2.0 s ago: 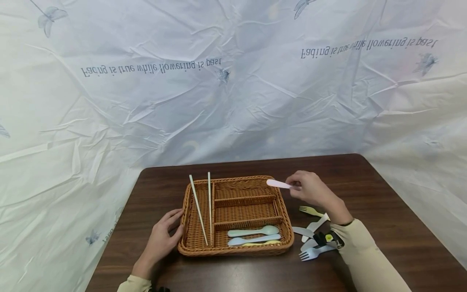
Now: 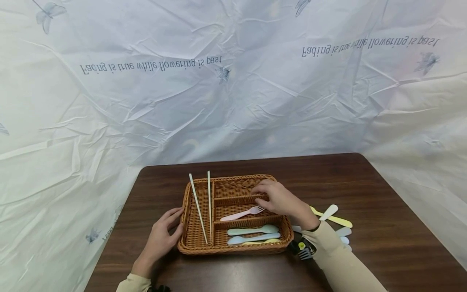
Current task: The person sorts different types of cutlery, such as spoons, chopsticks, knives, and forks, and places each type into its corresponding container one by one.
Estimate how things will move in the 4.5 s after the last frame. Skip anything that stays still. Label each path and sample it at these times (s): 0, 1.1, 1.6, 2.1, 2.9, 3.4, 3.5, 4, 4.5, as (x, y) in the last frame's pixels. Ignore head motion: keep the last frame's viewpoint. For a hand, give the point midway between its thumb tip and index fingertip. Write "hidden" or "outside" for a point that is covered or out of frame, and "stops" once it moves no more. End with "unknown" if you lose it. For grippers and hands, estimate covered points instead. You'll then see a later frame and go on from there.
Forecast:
yellow plastic fork: (329, 217) (329, 217) (329, 217) (329, 217) (329, 217) (311, 208) (311, 208) (312, 209) (308, 205)
right hand: (254, 199) (275, 196) (288, 200) (300, 207) (308, 209) (310, 210) (310, 211) (310, 211) (307, 207)

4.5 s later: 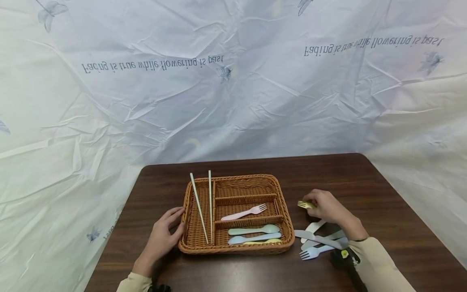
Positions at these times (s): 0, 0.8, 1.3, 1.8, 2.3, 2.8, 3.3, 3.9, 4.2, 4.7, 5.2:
yellow plastic fork: (310, 206) (298, 195) (287, 191) (274, 190) (257, 194) (253, 215) stops
right hand: (308, 207) (294, 196) (282, 192) (268, 191) (250, 196) (242, 196) (244, 196) (250, 194) (259, 194) (267, 197) (276, 202)

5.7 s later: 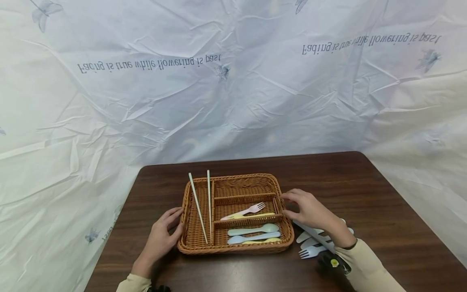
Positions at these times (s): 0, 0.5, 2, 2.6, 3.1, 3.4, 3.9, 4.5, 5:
light blue plastic fork: (319, 249) (319, 249) (311, 252) (313, 248) (312, 243) (310, 240) (310, 236) (304, 220) (301, 212)
right hand: (283, 207) (289, 213) (302, 247) (305, 252) (305, 248) (305, 246) (302, 239) (297, 225) (294, 215)

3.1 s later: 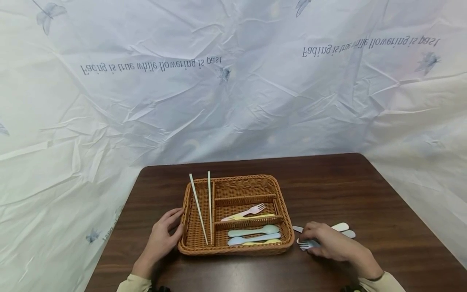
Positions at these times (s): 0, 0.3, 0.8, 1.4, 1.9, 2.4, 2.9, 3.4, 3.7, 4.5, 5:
light blue plastic fork: (312, 244) (311, 241) (310, 236) (304, 221) (301, 213) (294, 203) (284, 197) (272, 192) (265, 191) (251, 195) (248, 213)
right hand: (305, 249) (305, 247) (302, 240) (297, 226) (294, 216) (286, 206) (276, 199) (264, 194) (256, 194) (243, 199) (244, 197)

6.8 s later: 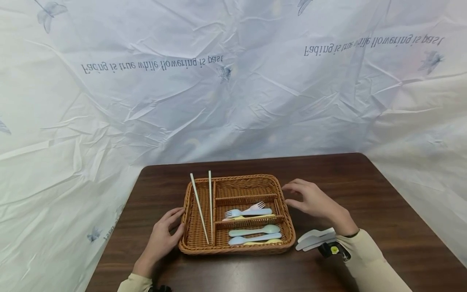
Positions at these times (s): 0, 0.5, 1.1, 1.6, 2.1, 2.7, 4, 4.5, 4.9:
grey plastic knife: (321, 233) (321, 233) (321, 233) (321, 233) (321, 233) (312, 232) (312, 226) (310, 222) (308, 216)
white plastic knife: (320, 238) (320, 238) (320, 238) (320, 238) (320, 238) (320, 238) (304, 227) stops
right hand: (286, 198) (295, 203) (304, 217) (306, 225) (306, 230) (307, 235) (309, 231) (308, 227) (308, 221)

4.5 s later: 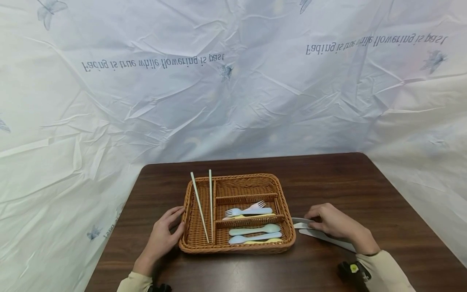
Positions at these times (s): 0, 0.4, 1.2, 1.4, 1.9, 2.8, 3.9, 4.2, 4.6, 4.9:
grey plastic knife: (311, 221) (310, 216) (298, 196) (292, 190) (279, 180) (256, 173) (243, 172) (241, 176) (245, 193) (245, 193)
right hand: (309, 226) (309, 221) (298, 202) (291, 196) (277, 185) (254, 177) (241, 177) stops

